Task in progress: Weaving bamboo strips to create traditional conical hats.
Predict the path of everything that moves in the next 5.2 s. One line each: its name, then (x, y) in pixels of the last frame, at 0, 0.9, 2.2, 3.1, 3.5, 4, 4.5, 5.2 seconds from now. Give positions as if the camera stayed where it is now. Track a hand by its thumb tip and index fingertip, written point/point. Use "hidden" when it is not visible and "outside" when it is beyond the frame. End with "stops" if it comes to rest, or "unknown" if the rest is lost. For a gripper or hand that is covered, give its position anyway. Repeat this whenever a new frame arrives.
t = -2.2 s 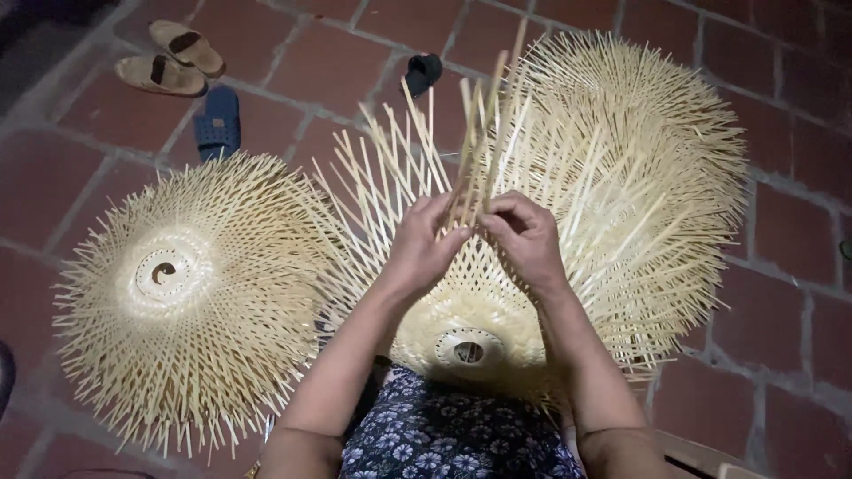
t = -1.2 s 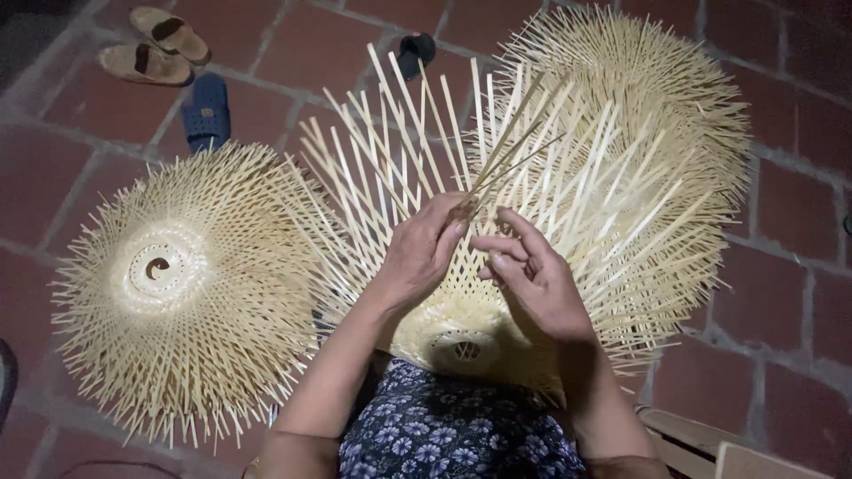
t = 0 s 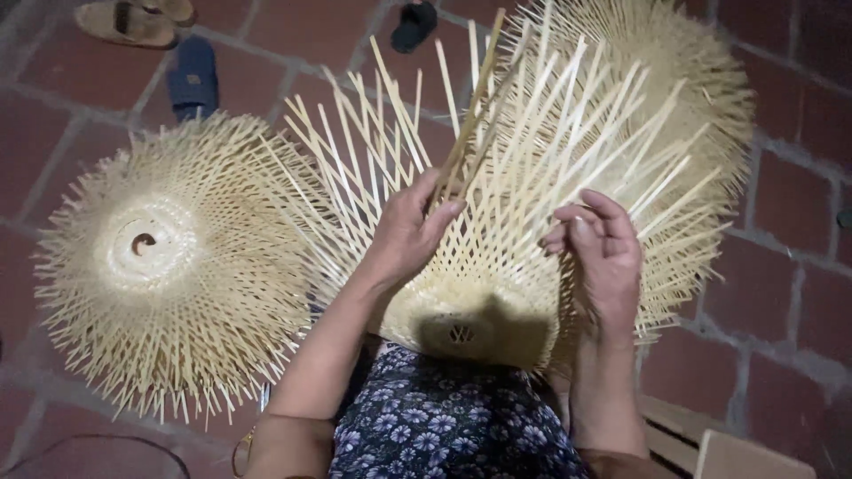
woven bamboo hat frame: (477, 273) (129, 250) (163, 247) stops
woven bamboo hat frame: (646, 193) (646, 193) (646, 195) (597, 235) (594, 145) (522, 375) (464, 326) (456, 298)
left hand: (457, 199)/(459, 196) (15, 350)/outside (380, 296)/(358, 265) (447, 257)/(454, 262) (480, 164)/(489, 161) (437, 197)/(411, 208) (406, 186)/(401, 166) (350, 168)/(347, 166)
right hand: (583, 222)/(586, 195) (562, 225)/(561, 212) (570, 246)/(562, 254) (494, 299)/(476, 302) (498, 283)/(486, 265) (543, 259)/(596, 202) (453, 276)/(471, 235) (443, 254)/(448, 240)

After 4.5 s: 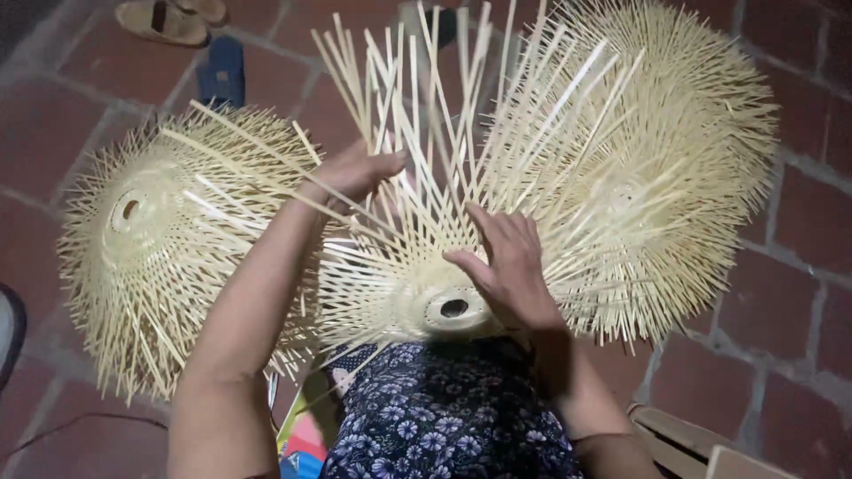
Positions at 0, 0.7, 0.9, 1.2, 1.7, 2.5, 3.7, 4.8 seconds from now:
woven bamboo hat frame: (439, 259) (443, 259) (445, 260) (441, 258) (453, 266) stops
left hand: (412, 158)/(409, 141) (359, 141)/(357, 140) (259, 167)/(239, 145) (432, 239)/(433, 229) (447, 242)/(445, 240) (448, 229)/(443, 216) (463, 248)/(466, 240) (453, 236)/(455, 237)
right hand: (455, 248)/(474, 207) (447, 228)/(454, 217) (449, 224)/(454, 217) (447, 233)/(448, 234) (454, 234)/(456, 234) (461, 238)/(460, 233) (474, 229)/(482, 211) (450, 232)/(450, 221)

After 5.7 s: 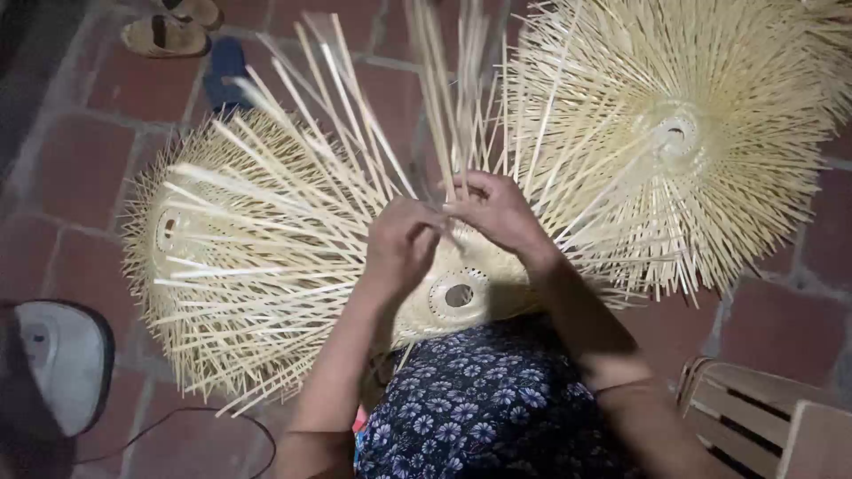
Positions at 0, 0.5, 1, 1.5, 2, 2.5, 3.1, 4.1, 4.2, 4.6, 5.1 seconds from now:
woven bamboo hat frame: (443, 253) (427, 250) (400, 189) (443, 264) (468, 266) (459, 274) (466, 230) (437, 267) (445, 270) (451, 272) (449, 279)
left hand: (440, 219)/(437, 216) (458, 202)/(473, 200) (425, 116)/(410, 79) (426, 209)/(424, 201) (474, 223)/(472, 214) (470, 230)/(471, 208) (501, 163)/(499, 134) (432, 233)/(441, 225) (441, 231)/(443, 224) (439, 231)/(439, 234) (421, 232)/(427, 211)
right hand: (444, 209)/(443, 199) (458, 204)/(466, 195) unknown

